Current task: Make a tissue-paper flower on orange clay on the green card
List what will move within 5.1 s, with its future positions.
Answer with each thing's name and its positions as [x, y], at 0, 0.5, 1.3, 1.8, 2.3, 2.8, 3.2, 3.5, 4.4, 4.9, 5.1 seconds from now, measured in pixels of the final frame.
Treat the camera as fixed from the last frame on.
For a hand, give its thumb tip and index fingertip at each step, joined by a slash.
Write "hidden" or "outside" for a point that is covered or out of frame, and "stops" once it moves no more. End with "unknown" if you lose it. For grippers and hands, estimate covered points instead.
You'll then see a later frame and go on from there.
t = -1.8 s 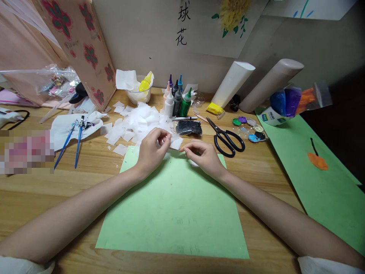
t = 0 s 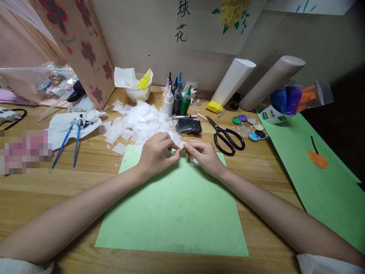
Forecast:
thin white tissue square: [181, 146] [181, 148] [176, 141] [182, 139] [182, 139] hidden hidden hidden hidden hidden hidden
layered white tissue square: [195, 161] [195, 161] [195, 161] [195, 161] [187, 167] [182, 149] [179, 149] [182, 147] [181, 146] [180, 144] [179, 142]
left hand: [180, 149]/[176, 151] [178, 148]/[176, 151] [163, 130]/[163, 134] [184, 158]/[189, 151] [191, 173]/[187, 165] [180, 146]/[181, 147] [175, 143]/[179, 141] [180, 146]/[180, 143] [179, 144]/[178, 139] [181, 150]/[174, 156] [175, 147]/[172, 155]
right hand: [184, 145]/[188, 159] [181, 151]/[181, 155] [184, 149]/[185, 152] [202, 133]/[200, 134] [202, 132]/[198, 134] [185, 144]/[184, 146] [184, 151]/[183, 151] [183, 149]/[185, 152] [184, 150]/[184, 153] [185, 149]/[185, 151] [188, 144]/[188, 147]

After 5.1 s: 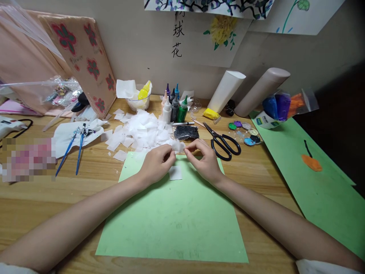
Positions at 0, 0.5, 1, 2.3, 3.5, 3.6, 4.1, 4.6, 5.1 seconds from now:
small white tissue square: hidden [188, 139] [199, 184] stops
left hand: [174, 153]/[171, 161] [170, 156]/[165, 164] [179, 154]/[179, 153] [179, 156]/[178, 159] [180, 155]/[177, 157] [179, 150]/[175, 154] [178, 152]/[180, 149] [179, 155]/[179, 154] [179, 155]/[179, 155]
right hand: [185, 150]/[185, 153] [193, 141]/[193, 145] [183, 152]/[179, 156] [182, 154]/[179, 158] [182, 152]/[181, 153] [182, 152]/[180, 148] [181, 153]/[179, 157] [182, 156]/[178, 159] [181, 157]/[179, 160]

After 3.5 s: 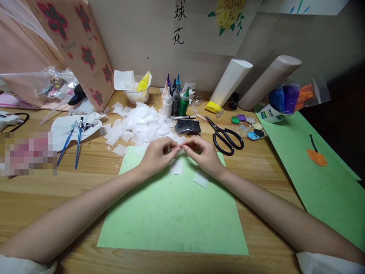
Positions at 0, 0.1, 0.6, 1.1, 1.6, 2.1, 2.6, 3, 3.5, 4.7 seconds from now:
small white tissue square: [201, 178] [201, 178] [201, 178] [201, 178] [201, 178] [201, 178] [201, 178] [204, 180] [196, 176] [183, 149]
left hand: [181, 149]/[178, 151] [179, 144]/[176, 149] [179, 147]/[180, 144] [179, 149]/[179, 149] [180, 150]/[180, 150] [181, 151]/[182, 147] [156, 129]/[155, 126] [192, 192]/[201, 185] [192, 174]/[191, 176] [182, 151]/[182, 147]
right hand: [183, 147]/[182, 147] [183, 146]/[181, 142] [181, 147]/[179, 152] [182, 150]/[179, 153] [182, 152]/[180, 155] [184, 149]/[181, 152] [186, 147]/[187, 149] [195, 136]/[195, 132] [194, 137]/[192, 136] [183, 147]/[181, 159]

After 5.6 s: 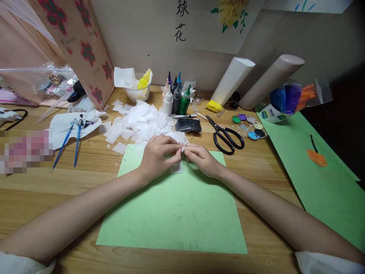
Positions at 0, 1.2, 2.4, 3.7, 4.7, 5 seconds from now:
small white tissue square: [177, 167] [177, 167] [177, 167] [183, 148] [183, 142] [183, 145]
small white tissue square: [183, 149] [184, 150] [174, 139] hidden hidden hidden
left hand: [182, 150]/[185, 148] [182, 151]/[186, 148] [159, 138]/[157, 129] [180, 149]/[178, 155] [175, 142]/[175, 148] [178, 146]/[177, 153]
right hand: [184, 151]/[190, 162] [184, 151]/[189, 162] [182, 151]/[179, 151] [186, 148]/[188, 149] [187, 145]/[190, 146] [185, 147]/[188, 149]

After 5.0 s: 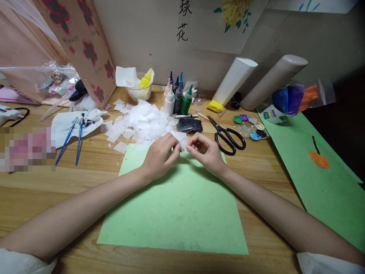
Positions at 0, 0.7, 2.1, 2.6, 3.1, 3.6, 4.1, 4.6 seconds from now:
left hand: [180, 146]/[178, 152] [170, 139]/[168, 147] [182, 145]/[178, 146] [180, 144]/[176, 145] [182, 148]/[179, 145] [179, 147]/[176, 151] stops
right hand: [186, 147]/[189, 148] [190, 142]/[193, 145] [188, 145]/[190, 147] [185, 149]/[188, 143] [185, 145]/[182, 150] [184, 149]/[181, 154] [183, 152]/[177, 152] [184, 150]/[178, 152]

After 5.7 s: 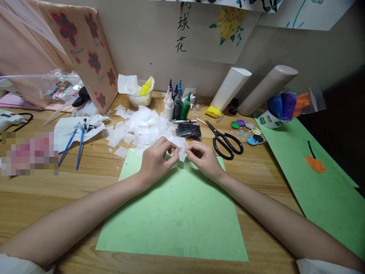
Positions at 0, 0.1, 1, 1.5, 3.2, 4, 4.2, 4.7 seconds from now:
green card with orange clay and black stem: [319, 180] [319, 180] [319, 180] [319, 180] [364, 201] [203, 201] [183, 187] [178, 178]
left hand: [176, 150]/[176, 151] [172, 146]/[172, 149] [185, 168]/[193, 161] [175, 155]/[180, 142] [319, 172]/[302, 180] unknown
right hand: [186, 151]/[184, 156] [187, 150]/[185, 155] [191, 148]/[182, 144] [191, 142]/[188, 143] [359, 212]/outside [230, 155]/[224, 150] [198, 151]/[189, 147] [166, 166]/[163, 161]

